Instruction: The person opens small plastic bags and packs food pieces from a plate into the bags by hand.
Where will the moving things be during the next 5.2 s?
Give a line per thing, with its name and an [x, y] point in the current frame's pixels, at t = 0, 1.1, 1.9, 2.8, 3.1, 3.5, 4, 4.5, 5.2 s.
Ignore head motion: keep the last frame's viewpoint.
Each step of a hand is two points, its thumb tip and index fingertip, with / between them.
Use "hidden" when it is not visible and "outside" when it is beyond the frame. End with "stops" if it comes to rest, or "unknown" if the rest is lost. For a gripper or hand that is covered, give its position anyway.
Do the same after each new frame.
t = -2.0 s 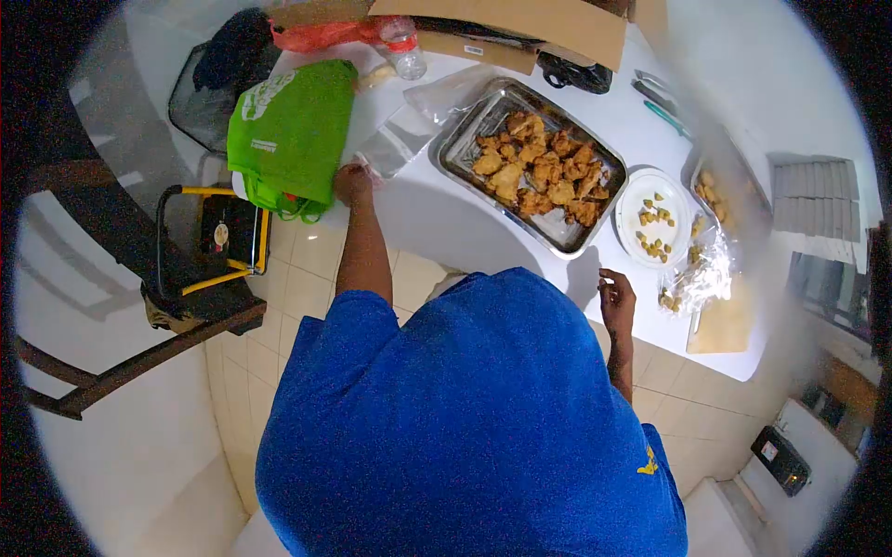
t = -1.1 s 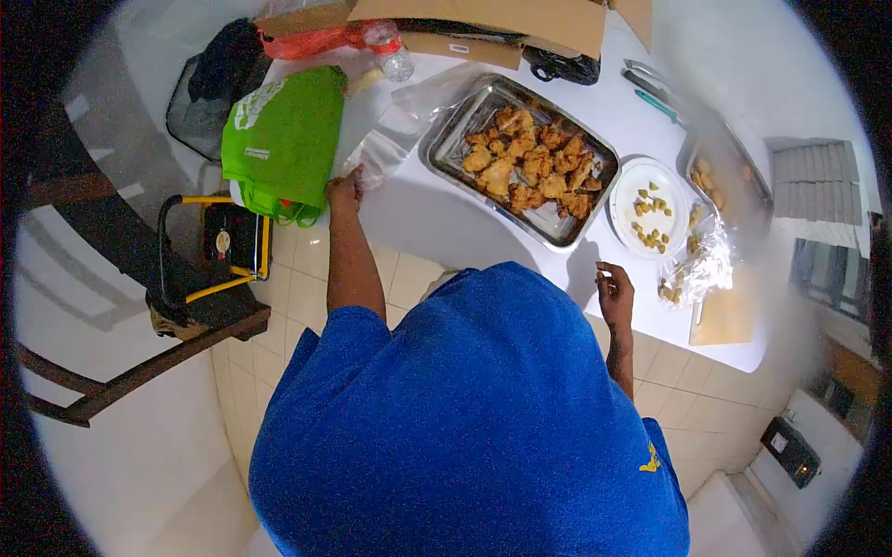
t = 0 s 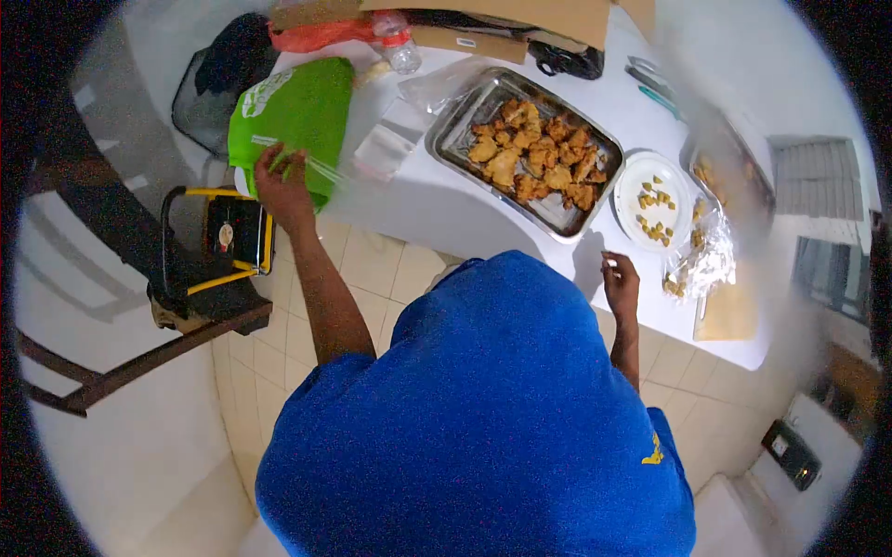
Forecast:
small clear plastic bag: [318, 162] [599, 202] [696, 284] [705, 263] [703, 248] [703, 269] [697, 294] [688, 283] [698, 302]
left hand: [301, 155]/[279, 149] [577, 204]/[562, 193] [686, 303]/[680, 298] [704, 294]/[707, 277] [715, 307]/[726, 283] [712, 243]/[698, 218] [685, 253]/[678, 251] [658, 255]/[642, 245] [702, 307]/[711, 292]
right hand: [606, 264]/[606, 255] [637, 270]/[636, 253] [694, 318]/[715, 278] [702, 306]/[701, 282] [698, 282]/[696, 258] [725, 287]/[704, 257] [753, 286]/[717, 268] [722, 292]/[694, 265] [690, 323]/[679, 308]

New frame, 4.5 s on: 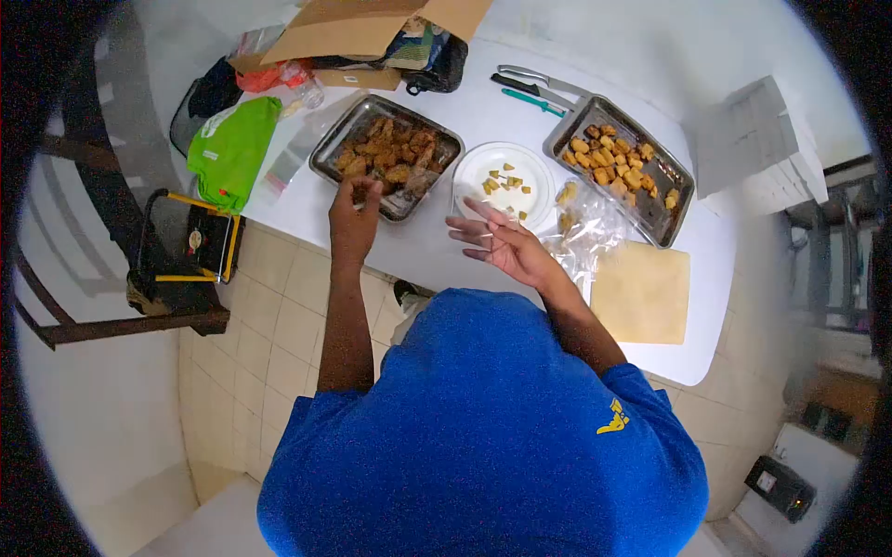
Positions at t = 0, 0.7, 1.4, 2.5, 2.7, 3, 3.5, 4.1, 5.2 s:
small clear plastic bag: [443, 216] [478, 242] [456, 235] [451, 237] [470, 246] [460, 259] [408, 239] [388, 215] [408, 205]
bunch of small yellow food pieces: [491, 185] [491, 185] [491, 185] [491, 185] [491, 185] [491, 185] [491, 185] [489, 180] [421, 184]
left hand: [387, 186]/[377, 183] [479, 245]/[491, 227] [486, 211]/[481, 207] [416, 212]/[404, 200] [471, 287]/[478, 210] [455, 288]/[472, 221] [418, 257]/[397, 196] [410, 230]/[371, 175] [428, 221]/[394, 170]
right hand: [494, 220]/[466, 203] [478, 271]/[457, 252] [477, 243]/[460, 242] [518, 226]/[479, 226] [510, 228]/[467, 232] [496, 243]/[450, 246] [491, 214]/[495, 203] [481, 194]/[485, 190] [418, 197]/[407, 178]

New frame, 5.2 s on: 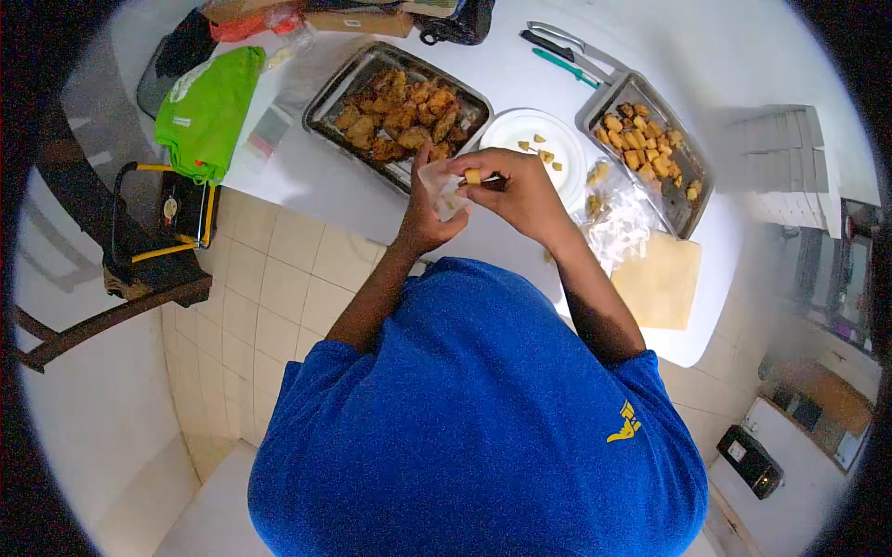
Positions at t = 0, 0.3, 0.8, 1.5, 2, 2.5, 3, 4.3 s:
small clear plastic bag: [443, 191] [443, 194] [443, 197] [436, 202] [463, 209] [463, 215] [524, 172] [472, 195]
bunch of small yellow food pieces: [472, 177] [474, 182] [457, 194] [436, 201] [462, 206] [466, 218] [530, 203] [467, 190]
left hand: [465, 210]/[427, 147] [464, 212]/[423, 149] [463, 212]/[426, 149] [462, 211]/[419, 148] [459, 190]/[443, 147] [471, 209]/[462, 152] [522, 235]/[530, 171] [445, 248]/[456, 225]
right hand: [470, 194]/[458, 169] [472, 198]/[458, 171] [477, 208]/[455, 182] [535, 143]/[518, 91] [494, 225]/[475, 195] [484, 222]/[469, 197] [578, 130]/[587, 119] [574, 182]/[575, 168]

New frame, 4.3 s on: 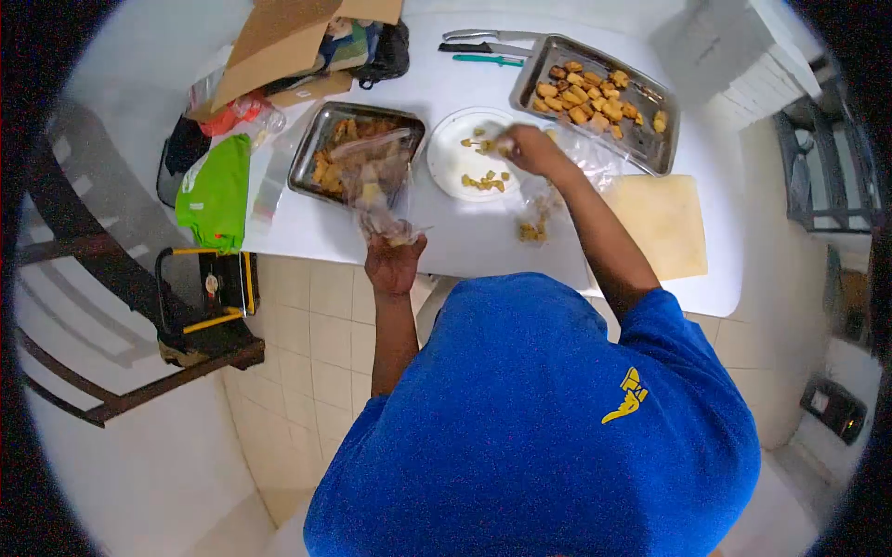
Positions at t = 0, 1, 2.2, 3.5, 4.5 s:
small clear plastic bag: [379, 192] [278, 187] [258, 163] [319, 155] [498, 219]
bunch of small yellow food pieces: [371, 189] [276, 183] [262, 170] [302, 176] hidden
left hand: [371, 241]/[374, 219] [309, 211]/[314, 172] [261, 160]/[268, 151] [286, 141]/[292, 136] [468, 202]/[471, 195]
right hand: [501, 154]/[499, 141] [247, 164]/[224, 139] [280, 169]/[260, 120] [379, 145]/[363, 141] [526, 240]/[528, 229]

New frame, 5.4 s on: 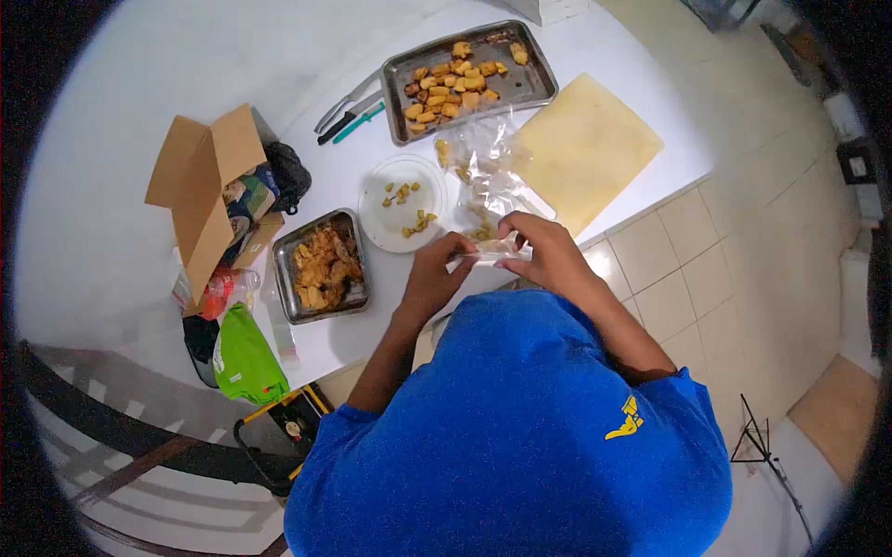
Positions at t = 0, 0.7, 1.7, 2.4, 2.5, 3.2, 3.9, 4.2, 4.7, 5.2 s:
small clear plastic bag: [488, 251] [461, 254] [413, 131] [468, 147] [454, 155] hidden hidden hidden hidden hidden
small clear plastic bag: hidden hidden hidden hidden hidden [288, 326] [295, 336] [278, 359] [244, 356] [290, 316]
left hand: [475, 259]/[469, 254] [445, 267]/[441, 261] [362, 292]/[358, 283] [298, 348]/[291, 357] [292, 351]/[290, 364] [291, 348]/[289, 348] [294, 353]/[296, 353] [271, 380]/[274, 384] [247, 365]/[244, 364] [298, 311]/[286, 302]
right hand: [508, 253]/[501, 240] [483, 264]/[468, 240] [425, 130]/[428, 110] [482, 145]/[489, 116] [465, 148]/[473, 119] [437, 180]/[442, 154] [441, 187]/[447, 162] [452, 184]/[456, 159] [388, 209]/[384, 183] [341, 295]/[330, 270]

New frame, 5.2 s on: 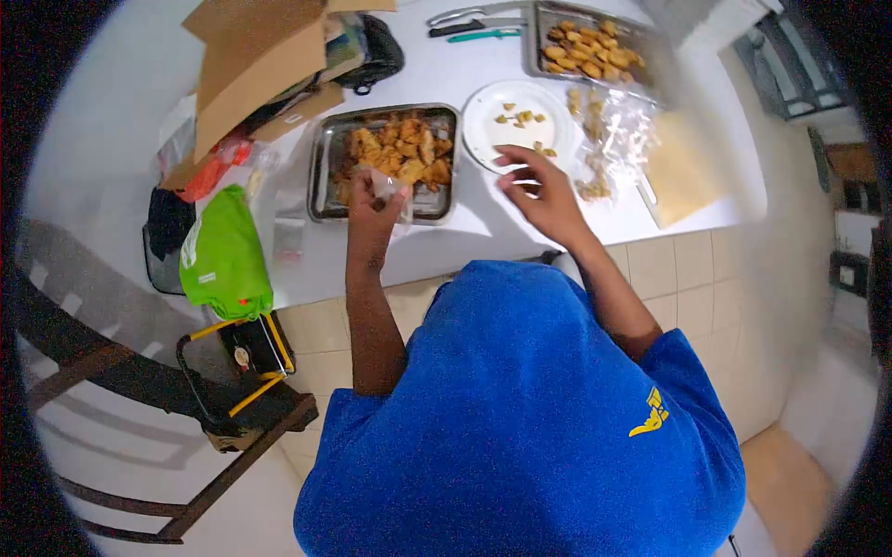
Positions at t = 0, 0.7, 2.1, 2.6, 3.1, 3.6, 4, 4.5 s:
small clear plastic bag: [386, 192] [562, 212] [588, 224] [594, 209] [601, 213] [597, 215] [565, 215] [459, 174]
left hand: [406, 188]/[384, 172] [574, 223]/[557, 209] [596, 243]/[570, 246] [613, 222]/[598, 233] [649, 212]/[635, 204] [604, 242]/[557, 190] [523, 242]/[516, 243] [516, 225]/[502, 223]
right hand: [502, 185]/[500, 150] [575, 219]/[552, 171] [602, 208]/[595, 206] [606, 210]/[596, 201] [598, 221]/[581, 208] [611, 221]/[591, 214] [585, 231]/[566, 223] [486, 202]/[471, 184]

